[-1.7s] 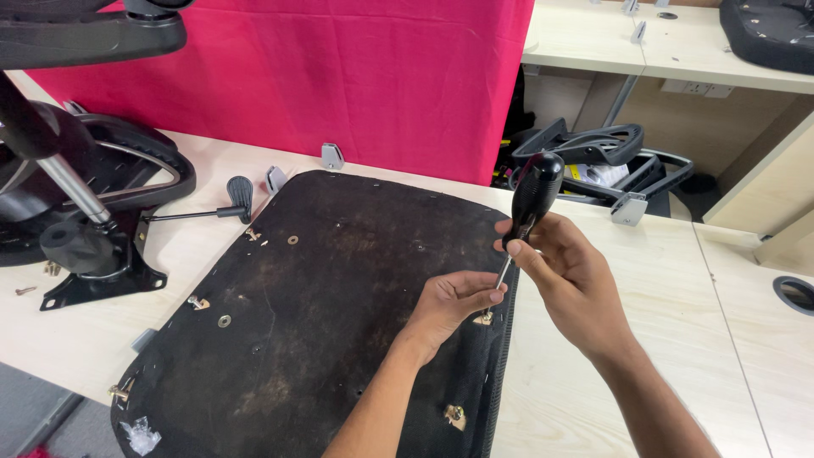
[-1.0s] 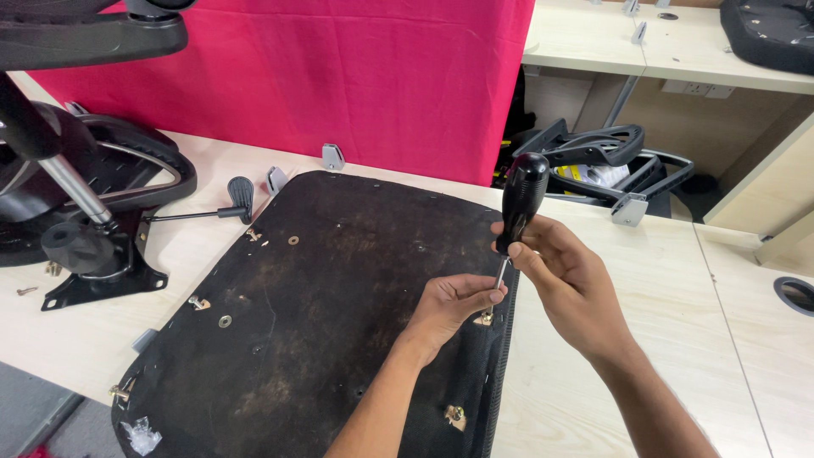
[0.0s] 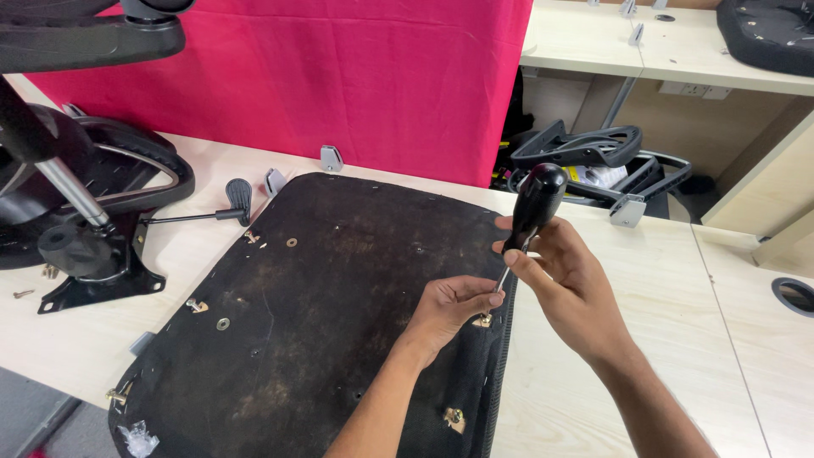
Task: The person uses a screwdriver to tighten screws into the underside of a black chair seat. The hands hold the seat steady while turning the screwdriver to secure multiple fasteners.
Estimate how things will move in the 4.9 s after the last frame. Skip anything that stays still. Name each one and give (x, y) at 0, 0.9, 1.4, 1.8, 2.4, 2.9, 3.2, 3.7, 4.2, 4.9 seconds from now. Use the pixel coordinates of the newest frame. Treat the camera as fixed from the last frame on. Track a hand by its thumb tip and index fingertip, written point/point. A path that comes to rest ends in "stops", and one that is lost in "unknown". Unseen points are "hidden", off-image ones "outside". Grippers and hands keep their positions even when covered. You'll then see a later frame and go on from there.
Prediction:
black-handled screwdriver: (530, 219) (516, 210) (522, 215) (526, 217) (518, 223) (523, 216) (521, 219) (522, 219) (517, 219) (514, 218)

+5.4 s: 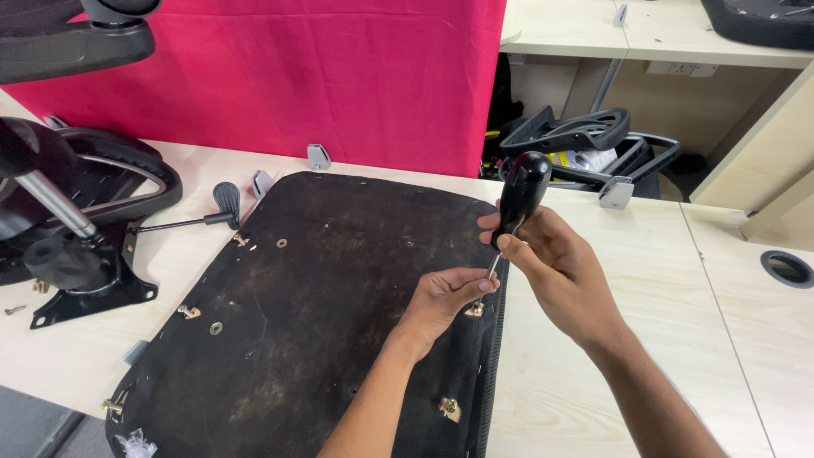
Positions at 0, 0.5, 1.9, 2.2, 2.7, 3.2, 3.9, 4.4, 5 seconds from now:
right hand: (506, 239)/(499, 214) (500, 241)/(497, 214) (504, 243)/(493, 212) (495, 252)/(495, 214) (503, 241)/(502, 204) (499, 248)/(501, 221) (502, 242)/(503, 216) (502, 247)/(502, 218) (503, 238)/(497, 214)

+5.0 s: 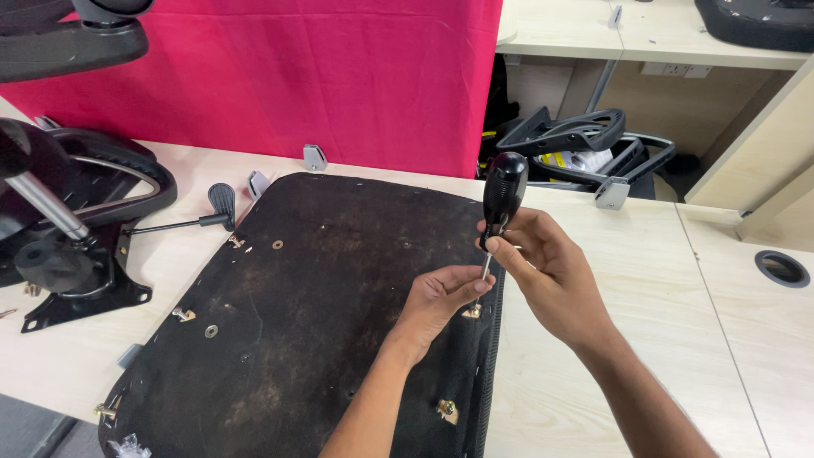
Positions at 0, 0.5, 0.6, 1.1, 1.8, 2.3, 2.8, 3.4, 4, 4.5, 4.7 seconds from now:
black-handled screwdriver: (500, 209) (497, 210) (499, 212) (503, 207) (505, 208) (508, 208) (505, 206) (501, 206) (518, 211) (510, 208) (512, 211)
right hand: (497, 242)/(492, 217) (491, 246)/(495, 225) (491, 249)/(493, 222) (496, 245)/(493, 219) (503, 240)/(488, 218) (492, 246)/(501, 237) (500, 241)/(487, 224) (491, 250)/(490, 227) (502, 252)/(498, 229) (503, 244)/(487, 215) (502, 250)/(492, 232)

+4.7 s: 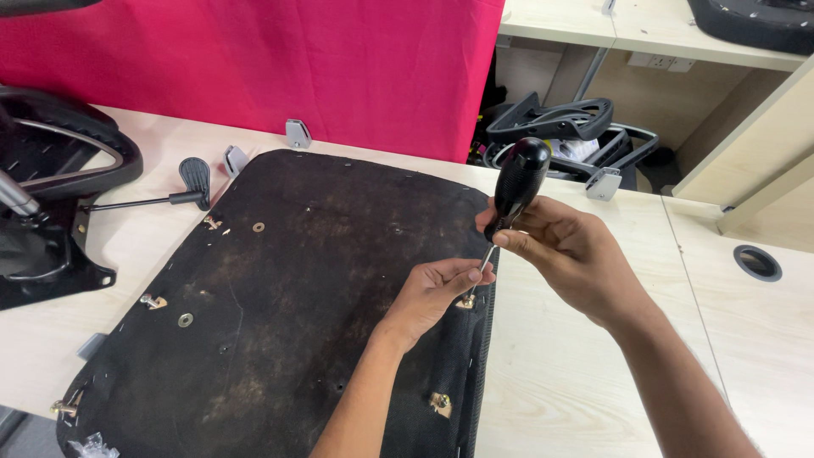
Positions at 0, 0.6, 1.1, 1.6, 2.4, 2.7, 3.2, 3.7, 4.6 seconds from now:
right hand: (502, 239)/(491, 220) (500, 230)/(485, 199) (497, 230)/(495, 202) (503, 221)/(482, 201) (493, 221)/(501, 194) (505, 220)/(486, 192) (499, 224)/(484, 203) (496, 227)/(490, 212) (511, 233)/(490, 204)

